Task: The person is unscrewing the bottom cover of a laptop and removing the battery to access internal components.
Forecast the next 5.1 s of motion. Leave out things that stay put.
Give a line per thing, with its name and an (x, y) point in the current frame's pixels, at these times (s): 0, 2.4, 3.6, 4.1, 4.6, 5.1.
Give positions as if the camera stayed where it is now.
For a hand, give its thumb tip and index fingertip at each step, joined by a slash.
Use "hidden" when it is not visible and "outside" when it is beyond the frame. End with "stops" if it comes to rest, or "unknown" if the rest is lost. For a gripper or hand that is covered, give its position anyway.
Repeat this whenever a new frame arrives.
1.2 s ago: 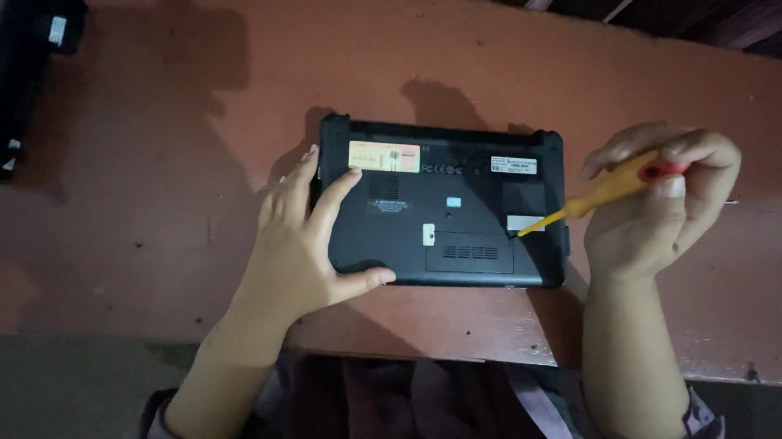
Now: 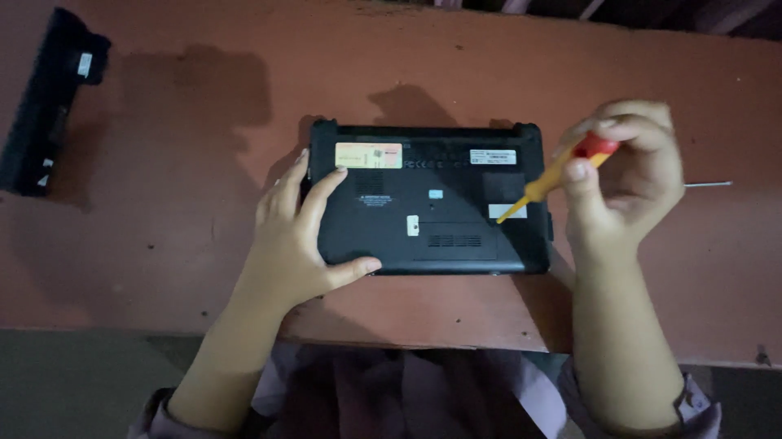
yellow screwdriver with red cap: (560, 174) (575, 197) (559, 170) (554, 180) (557, 181) (561, 182)
left hand: (375, 267)/(344, 173) (373, 159)/(375, 133) (378, 156)/(382, 132) stops
right hand: (576, 161)/(598, 135) (551, 195)/(575, 198) (587, 177)/(605, 157) (578, 187)/(593, 165) (570, 187)/(605, 172) (583, 190)/(620, 157)

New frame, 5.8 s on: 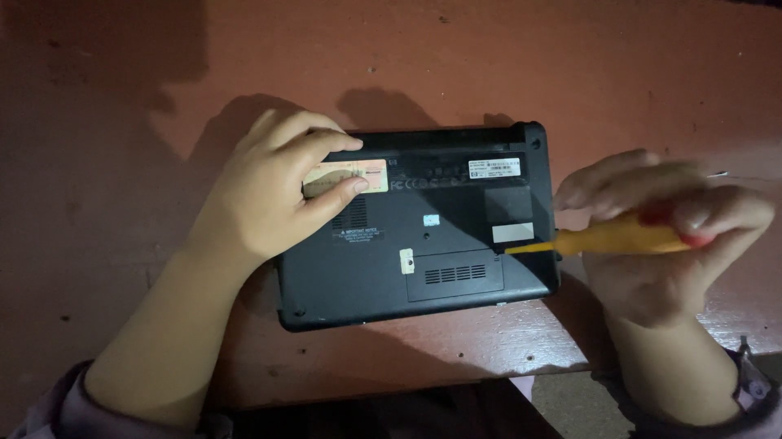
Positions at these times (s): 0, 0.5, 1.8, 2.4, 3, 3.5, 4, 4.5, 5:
yellow screwdriver with red cap: (608, 238) (648, 213) (489, 271) (459, 280) (468, 241) (484, 249) (485, 248) (481, 261) (482, 257)
right hand: (663, 223)/(678, 224) (722, 219)/(733, 175) (515, 286)/(552, 297) (488, 315)/(487, 263) (516, 247)/(516, 210) (549, 253)/(524, 244) (546, 261)/(526, 241) (537, 265)/(536, 270) (532, 268)/(526, 254)

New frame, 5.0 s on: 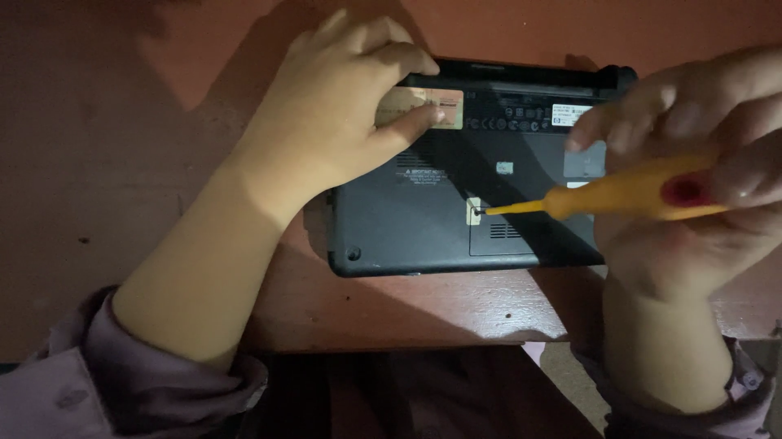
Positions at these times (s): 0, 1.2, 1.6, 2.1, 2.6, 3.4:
yellow screwdriver with red cap: (621, 193) (614, 183) (617, 195) (617, 196) (609, 206) outside
left hand: (438, 115)/(430, 71) (433, 117)/(426, 71) (433, 116)/(425, 71) (434, 116)/(428, 70) (433, 118)/(427, 71) (422, 111)/(423, 73)
right hand: (702, 204)/(684, 190) (676, 192)/(671, 164) (671, 228)/(676, 178) (640, 227)/(696, 186) (583, 233)/(658, 190) outside

